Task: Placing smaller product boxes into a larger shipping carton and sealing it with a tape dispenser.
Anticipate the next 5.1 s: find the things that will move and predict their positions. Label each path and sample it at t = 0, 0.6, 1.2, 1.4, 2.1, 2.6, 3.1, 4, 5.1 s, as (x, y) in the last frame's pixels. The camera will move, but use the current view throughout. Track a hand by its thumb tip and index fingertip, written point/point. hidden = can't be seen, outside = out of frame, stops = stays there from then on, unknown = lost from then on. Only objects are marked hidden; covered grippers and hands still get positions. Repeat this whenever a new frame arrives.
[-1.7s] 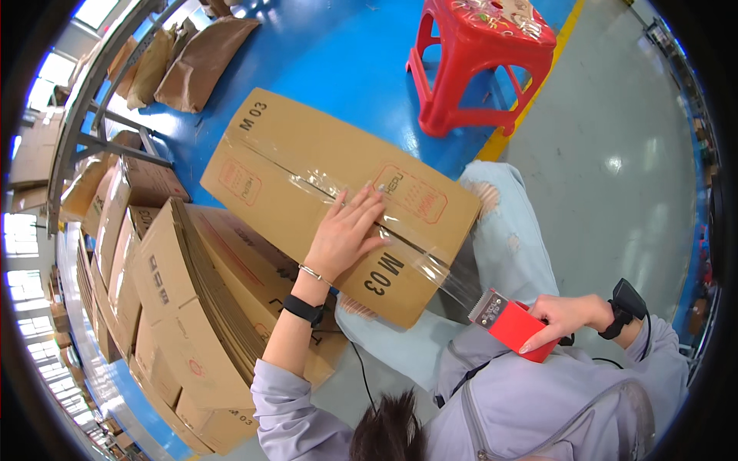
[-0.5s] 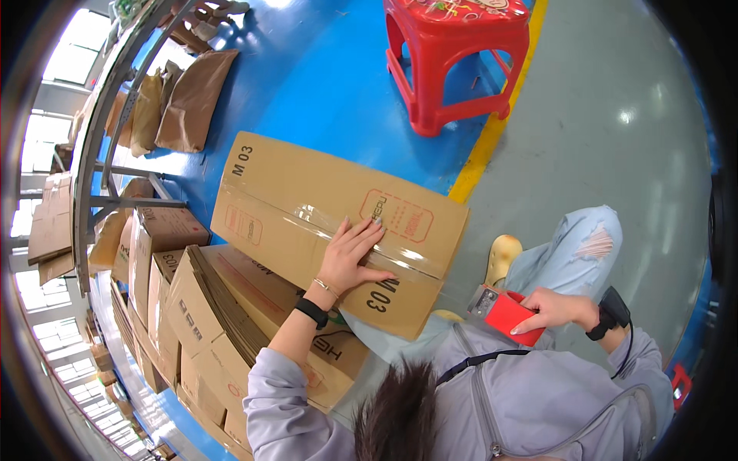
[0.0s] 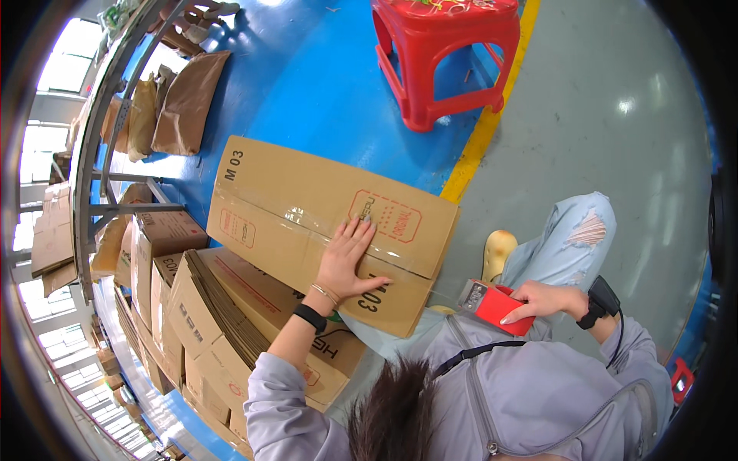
red tape dispenser: (497, 308) (489, 298) (468, 296) (469, 296) (506, 248) (512, 238) (512, 250) (497, 293) (494, 299)
left hand: (388, 278)/(371, 225) (432, 266)/(422, 229) (432, 262)/(424, 226) (432, 261)/(423, 225) (440, 267)/(422, 223) (441, 261)/(422, 223) (444, 259)/(422, 227) (476, 331)/(469, 315) (466, 322)/(464, 327)
right hand: (505, 322)/(516, 319) (483, 306)/(507, 306) (459, 289)/(484, 298) (458, 285)/(481, 297) (506, 234)/(510, 251) (514, 226)/(519, 243) (517, 245)/(516, 250) (530, 301)/(515, 280) (510, 309)/(519, 283)

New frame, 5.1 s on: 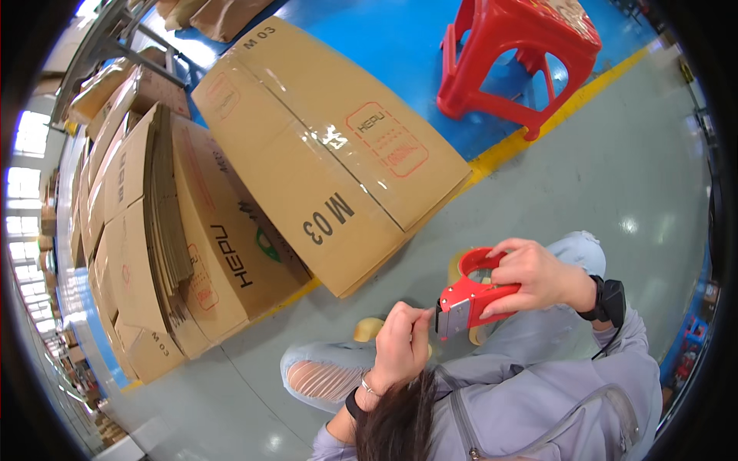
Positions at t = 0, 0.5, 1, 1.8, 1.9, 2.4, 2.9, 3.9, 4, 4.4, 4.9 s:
red tape dispenser: (473, 297) (544, 207) (541, 149) (557, 122) (553, 125) (540, 125) (535, 123) (529, 127) stops
left hand: (426, 313)/(422, 317) (287, 340)/(285, 347) (282, 350)/(286, 356) (270, 347)/(275, 355) (268, 346)/(273, 355) (280, 340)/(284, 349) (343, 292)/(344, 296) (369, 280)/(375, 280) (345, 290)/(356, 287) (268, 245)/(268, 238) (312, 205)/(270, 200)
right hand: (488, 316)/(508, 290) (557, 226)/(573, 207) (546, 151)/(561, 136) (554, 121)/(570, 112) (549, 124)/(566, 115) (533, 122)/(560, 113) (527, 120)/(553, 110) (524, 123)/(549, 116) (520, 120)/(545, 113) (518, 127)/(539, 120) (521, 123)/(546, 115)

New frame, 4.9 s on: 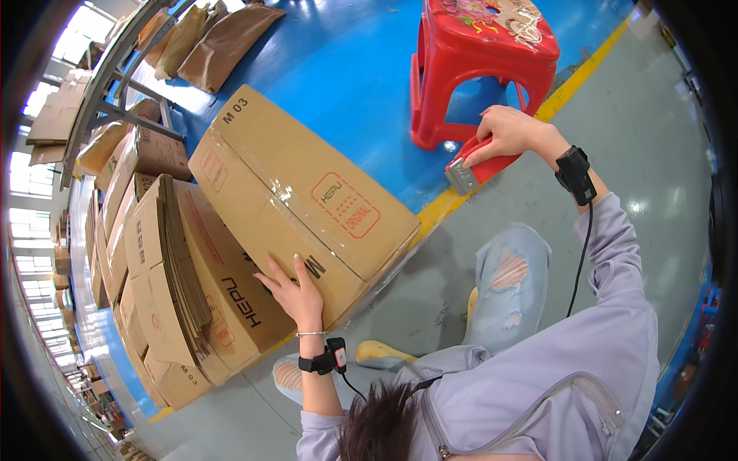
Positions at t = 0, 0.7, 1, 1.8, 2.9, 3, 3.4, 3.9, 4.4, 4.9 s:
red tape dispenser: (477, 166) (475, 167) (470, 168) (472, 180) (443, 207) (437, 216) (452, 207) (501, 40) (490, 17) (503, 16)
brown M 03 shipping carton: (297, 210) (297, 210) (298, 208) (303, 195) hidden hidden (301, 198) (294, 197) (294, 199) (300, 207)
left hand: (297, 260)/(264, 257) (306, 259)/(272, 249) (380, 233)/(354, 203) (382, 241)/(359, 210) unknown
right hand: (471, 163)/(501, 146) (469, 165)/(491, 150) (464, 165)/(484, 148) (468, 168)/(489, 159) (437, 204)/(449, 184) (430, 216)/(441, 196) (439, 204)/(450, 195) (501, 30)/(511, 30) (479, 20)/outside (427, 206)/(417, 205)

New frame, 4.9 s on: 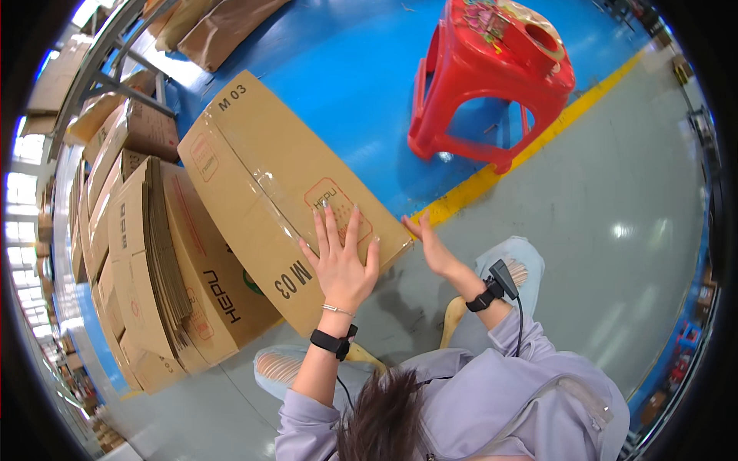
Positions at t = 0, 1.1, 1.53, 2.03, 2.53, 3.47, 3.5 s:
left hand: (374, 242)/(356, 209) (326, 341)/(308, 346) (328, 328)/(296, 336) (328, 322)/(286, 321) (329, 321)/(287, 322) (325, 327)/(281, 327) (324, 329)/(281, 328)
right hand: (416, 219)/(405, 215) (423, 248)/(427, 228) (412, 244)/(395, 202) (414, 245)/(377, 207) (368, 300)/(311, 270) (425, 253)/(423, 219) (426, 252)/(426, 225)

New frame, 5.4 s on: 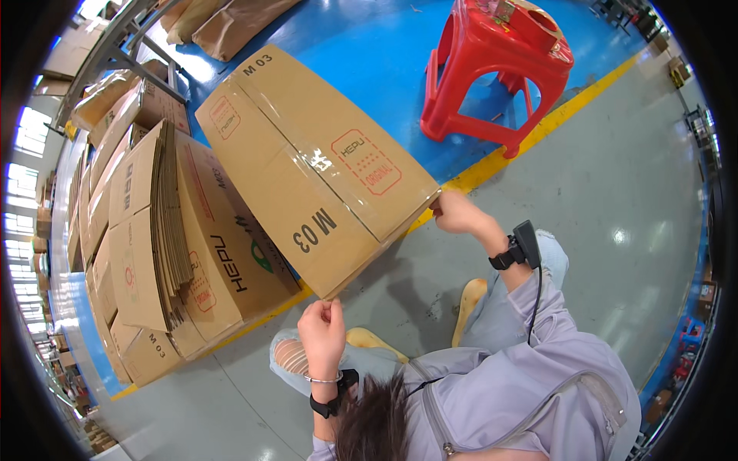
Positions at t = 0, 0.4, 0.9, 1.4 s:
left hand: (335, 301)/(333, 310) (336, 302)/(335, 309) (339, 302)/(345, 304) (317, 307)/(344, 292)
right hand: (443, 213)/(428, 207) (408, 255)/(404, 254) (425, 301)/(414, 296) (366, 312)/(350, 296)

